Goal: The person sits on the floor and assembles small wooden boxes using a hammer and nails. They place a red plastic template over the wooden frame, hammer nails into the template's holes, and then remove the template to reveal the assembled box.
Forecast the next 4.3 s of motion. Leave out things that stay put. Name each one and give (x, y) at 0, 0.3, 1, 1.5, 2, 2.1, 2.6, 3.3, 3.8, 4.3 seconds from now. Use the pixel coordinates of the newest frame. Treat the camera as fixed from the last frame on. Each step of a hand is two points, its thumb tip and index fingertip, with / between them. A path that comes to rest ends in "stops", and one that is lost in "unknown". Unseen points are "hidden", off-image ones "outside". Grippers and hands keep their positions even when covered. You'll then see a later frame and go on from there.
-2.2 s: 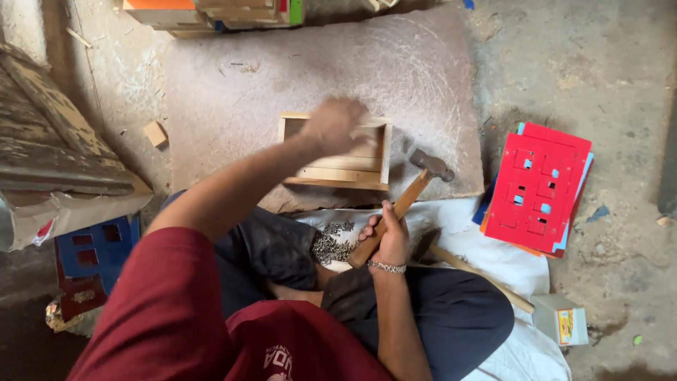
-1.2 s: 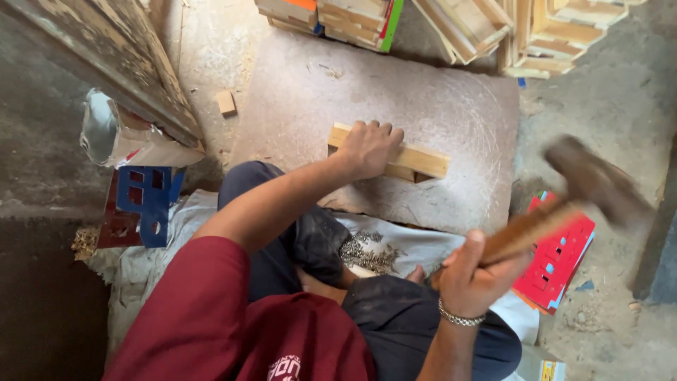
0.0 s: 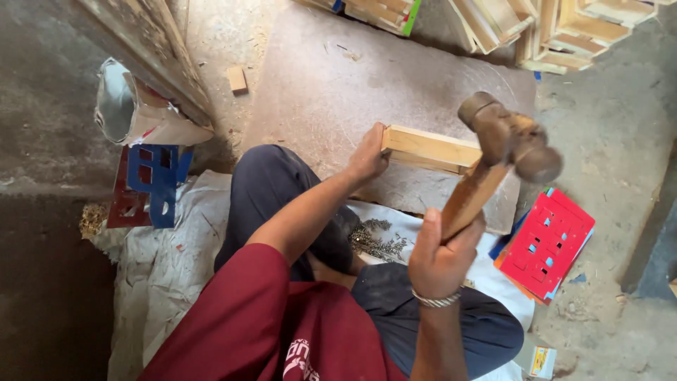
ball-peen hammer with wooden handle: (478, 182) (407, 186) (452, 227) (462, 228) (447, 225) (445, 232) (444, 239) (438, 236) stops
open wooden box frame: (434, 151) (450, 166) (399, 159) stops
red plastic panel with cutouts: (545, 246) (545, 246) (545, 246) (545, 246) (575, 285) (595, 272) (396, 163) (407, 159) (407, 151) (401, 157)
left hand: (389, 150)/(388, 135) (390, 153)/(391, 140) (459, 176)/(451, 175) (526, 287)/(535, 276) (553, 319)/(556, 301) (561, 320)/(562, 299) (434, 213)/(422, 196) (368, 125)/(371, 101) (370, 112)/(372, 93) (352, 127)/(353, 121)
right hand: (429, 215)/(450, 202) (390, 206)/(406, 199) (429, 230)/(430, 234) (438, 230)/(438, 231) (420, 230)/(420, 233) (421, 230)/(425, 233) (419, 237)/(436, 241) (435, 206)/(455, 190) (430, 203)/(443, 182) (430, 201)/(442, 182)

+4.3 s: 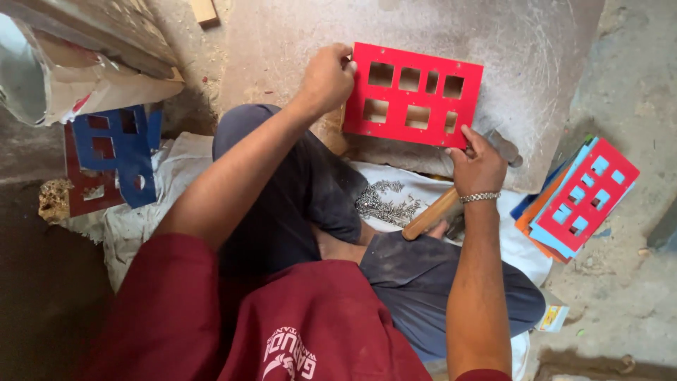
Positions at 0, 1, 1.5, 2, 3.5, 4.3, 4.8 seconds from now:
ball-peen hammer with wooden handle: (453, 195) (453, 195) (453, 195) (484, 198) (489, 197) (498, 185) (502, 136)
left hand: (351, 62)/(352, 52) (365, 52)/(365, 49) (357, 53)/(354, 46) (390, 226)/(393, 218) (438, 99)/(454, 90) (462, 82)/(473, 76) (462, 81)/(471, 76)
right hand: (448, 151)/(463, 128) (442, 142)/(473, 127) (447, 149)/(475, 133) (457, 208)/(457, 207) (459, 208)/(460, 204) (477, 203)/(473, 200) (471, 182)/(510, 158)

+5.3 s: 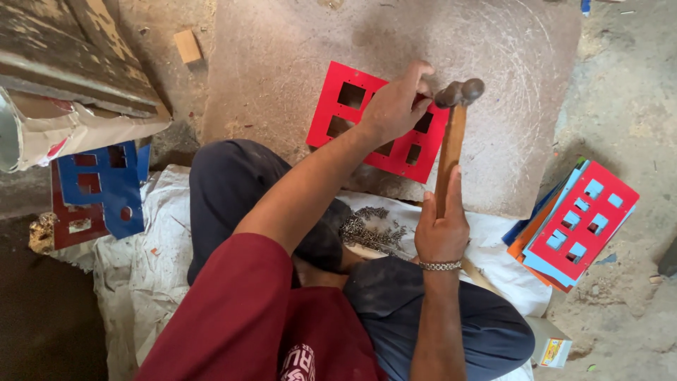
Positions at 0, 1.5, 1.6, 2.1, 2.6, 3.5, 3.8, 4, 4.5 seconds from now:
ball-peen hammer with wooden handle: (452, 146) (481, 153) (455, 149) (454, 221) (448, 219) (454, 221) (455, 215) stops
left hand: (427, 102)/(427, 71) (421, 101)/(423, 78) (421, 102)/(422, 78) (426, 100)/(424, 75) (360, 241)/(364, 237) (354, 127)/(357, 125) (348, 77)/(354, 72) (354, 68)/(360, 60) (355, 72)/(361, 68)
right hand: (427, 193)/(457, 165) (439, 193)/(470, 172) (434, 196)/(463, 171) (432, 239)/(446, 226) (431, 236)/(429, 225) (433, 232)/(432, 224) (434, 230)/(433, 221) (433, 230)/(432, 218) (420, 237)/(458, 220)

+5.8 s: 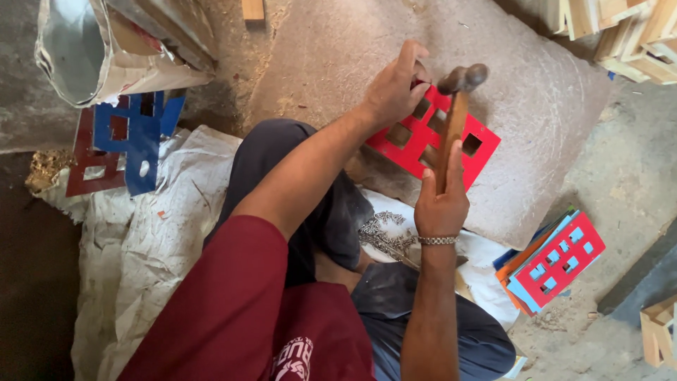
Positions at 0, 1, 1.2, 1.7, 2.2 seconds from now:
ball-peen hammer with wooden handle: (453, 129) (455, 129) (480, 129) (413, 246) (468, 237)
open wooden box frame: (428, 142) (428, 142) (428, 142) (423, 145) (418, 170)
red plastic panel with cutouts: (432, 135) (432, 135) (432, 135) (426, 138) (426, 168)
left hand: (425, 85)/(423, 53) (411, 81)/(416, 58) (411, 82)/(415, 62) (419, 85)/(438, 47) (391, 198)/(391, 163)
right hand: (428, 171)/(460, 141) (426, 169)/(460, 143) (434, 170)/(470, 147) (388, 274)/(420, 250) (442, 252)/(474, 236)

